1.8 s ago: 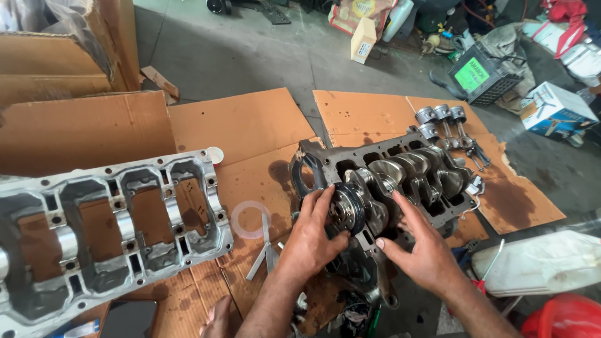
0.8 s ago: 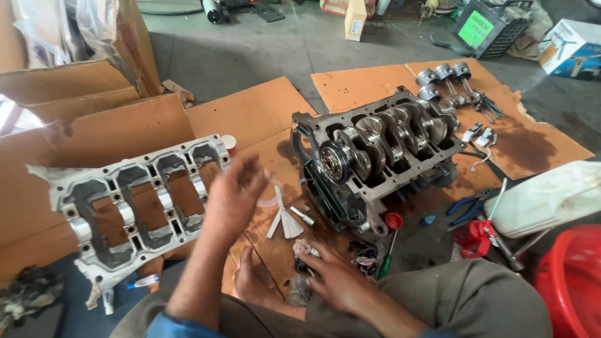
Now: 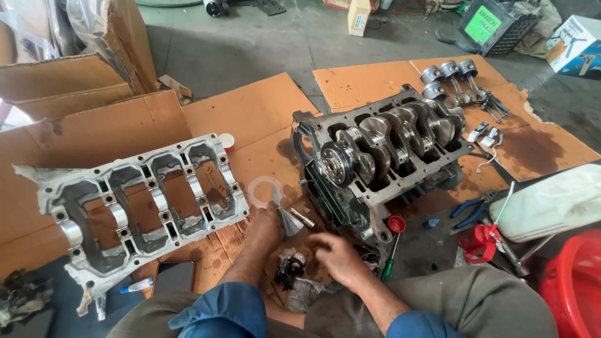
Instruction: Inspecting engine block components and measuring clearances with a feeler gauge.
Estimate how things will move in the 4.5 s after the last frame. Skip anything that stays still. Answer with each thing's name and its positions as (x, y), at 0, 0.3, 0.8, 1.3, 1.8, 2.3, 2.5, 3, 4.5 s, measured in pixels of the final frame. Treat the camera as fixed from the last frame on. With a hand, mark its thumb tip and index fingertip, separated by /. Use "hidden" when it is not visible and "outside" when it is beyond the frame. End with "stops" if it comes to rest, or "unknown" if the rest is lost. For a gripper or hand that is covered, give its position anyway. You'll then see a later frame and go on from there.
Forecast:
steel feeler gauge set: (285, 217) (296, 218) (297, 235) (301, 236) (311, 245) (294, 218) (295, 215) (296, 211) (291, 211)
left hand: (271, 227)/(270, 204) (294, 229)/(280, 209) (300, 252)/(299, 231) (297, 241)/(302, 243) (312, 261)/(315, 259) (306, 238)/(312, 227) (307, 235)/(317, 235) (306, 234)/(315, 227) (302, 230)/(306, 215)
right hand: (316, 264)/(308, 245) (319, 237)/(315, 228) (319, 244)/(311, 244) (331, 235)/(322, 237) (327, 236)/(319, 224) (325, 219)/(323, 226) (331, 210)/(319, 209) (331, 208)/(323, 211) (330, 213)/(324, 204)

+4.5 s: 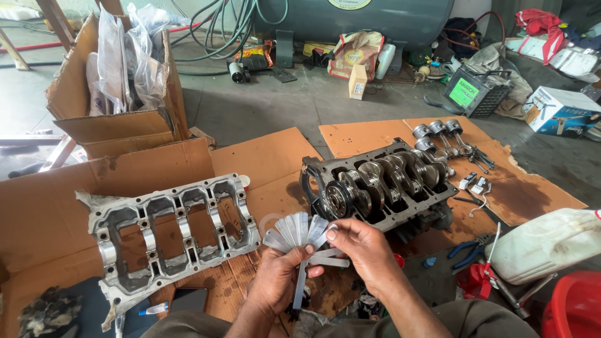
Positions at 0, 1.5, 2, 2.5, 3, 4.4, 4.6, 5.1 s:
steel feeler gauge set: (299, 238) (302, 243) (303, 242) (305, 241) (308, 247) (321, 254) (317, 253) (280, 233)
left hand: (309, 247)/(312, 236) (317, 253)/(319, 245) (310, 247)/(311, 235) (313, 248)/(314, 236) (317, 252)/(319, 239) (323, 253)/(325, 245) (319, 252)/(322, 245) (283, 232)/(283, 225)
right hand: (332, 233)/(327, 227) (343, 237)/(334, 237) (353, 252)/(344, 251) (352, 250)/(342, 252) (357, 235)/(353, 219) (358, 220)/(349, 229) (385, 215)/(378, 223) (294, 318)/(285, 292)

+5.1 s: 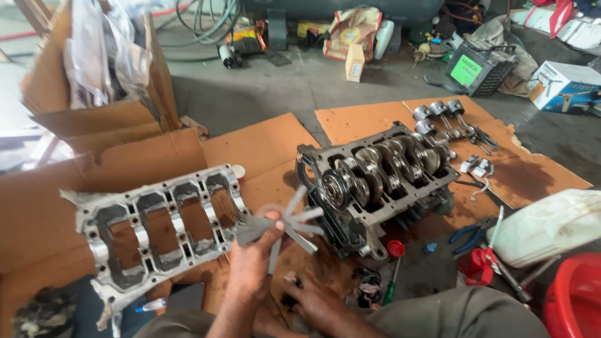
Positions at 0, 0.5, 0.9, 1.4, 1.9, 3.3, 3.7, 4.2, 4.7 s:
steel feeler gauge set: (275, 226) (290, 243) (308, 264) (294, 247) (307, 250) (317, 257) (335, 267) (331, 258) (345, 248)
black and pink rag: (291, 285) (354, 247) (331, 273) (391, 270) (297, 284) stops
left hand: (278, 225)/(278, 217) (303, 249)/(303, 242) (318, 282)/(321, 278) (299, 258)/(303, 254) (311, 255)/(310, 244) (267, 222)/(290, 239) (345, 270)/(347, 251) (338, 266)/(338, 243) (338, 263)/(331, 240)
right hand: (293, 310)/(284, 283) (353, 253)/(351, 243) (337, 283)/(335, 266) (389, 282)/(379, 268) (356, 250)/(341, 246) (344, 256)/(339, 257) (335, 260)/(333, 261) (339, 241)/(326, 242) (379, 229)/(364, 235)

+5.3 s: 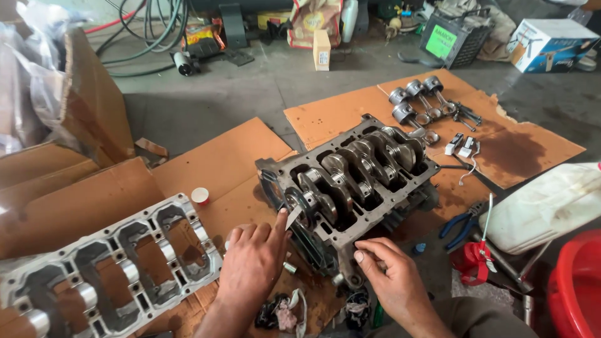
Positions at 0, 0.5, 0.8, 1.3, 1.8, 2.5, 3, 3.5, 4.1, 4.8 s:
steel feeler gauge set: (293, 218) (296, 210) (299, 204) (303, 195) (302, 185) hidden hidden hidden (269, 255) (275, 272)
left hand: (286, 240)/(281, 213) (290, 230)/(291, 200) (291, 227)/(295, 198) (301, 208)/(298, 189) (302, 195)/(298, 178) (285, 189)/(284, 191) (288, 190)/(282, 188) (291, 192)/(287, 189) (294, 213)/(297, 222) (293, 225)/(296, 234)
right hand: (360, 254)/(356, 245) (357, 253)/(354, 241) (365, 253)/(364, 238) (372, 220)/(371, 207) (375, 237)/(373, 229) (373, 244)/(370, 225) (372, 249)/(371, 234) (373, 242)/(371, 231) (371, 234)/(368, 220) (305, 277)/(305, 262)

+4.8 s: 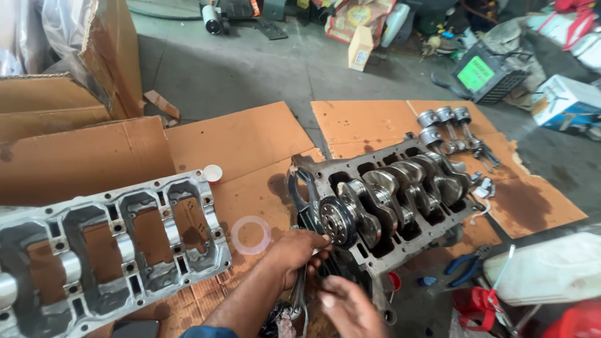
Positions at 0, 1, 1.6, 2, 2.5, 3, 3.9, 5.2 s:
steel feeler gauge set: (300, 286) (299, 298) (302, 303) (303, 310) (311, 313) (316, 311) (323, 314) (329, 312)
left hand: (327, 239)/(328, 249) (311, 254)/(310, 250) (314, 257)/(315, 256) (324, 261)/(317, 260) (329, 257)/(319, 258) (331, 258)/(319, 257) (337, 257)/(323, 257) (339, 252)/(331, 254)
right hand: (330, 299)/(329, 281) (301, 280)/(296, 269) (309, 282)/(299, 269) (309, 293)/(299, 266) (312, 296)/(299, 275) (312, 303)/(300, 280) (320, 303)/(310, 275) (337, 296)/(315, 269)

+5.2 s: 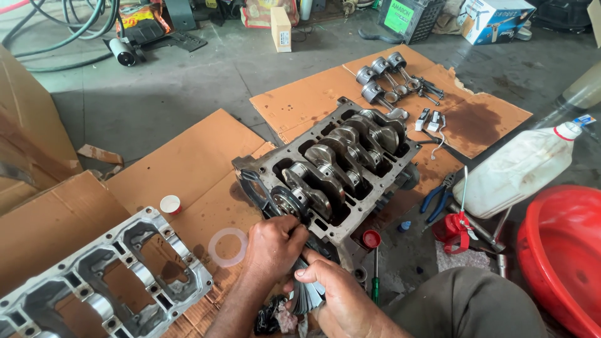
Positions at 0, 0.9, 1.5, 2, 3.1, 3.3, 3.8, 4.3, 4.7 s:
steel feeler gauge set: (305, 287) (297, 256) (282, 253) (292, 244) (249, 293) (261, 311) (246, 294) (249, 284) (250, 300)
left hand: (300, 230)/(294, 234) (296, 212)/(299, 221) (292, 207)/(293, 218) (282, 201)/(289, 206) (254, 236)/(253, 238) (265, 266)/(265, 264) (237, 277)/(227, 278) (230, 281)/(223, 277) (245, 303)/(246, 294)
right hand: (305, 271)/(282, 254) (305, 269)/(287, 244) (287, 252)/(272, 244) (300, 266)/(290, 240) (280, 285)/(264, 263) (270, 319)/(266, 280) (274, 314)/(258, 299) (268, 285)/(263, 275) (269, 304)/(265, 284)

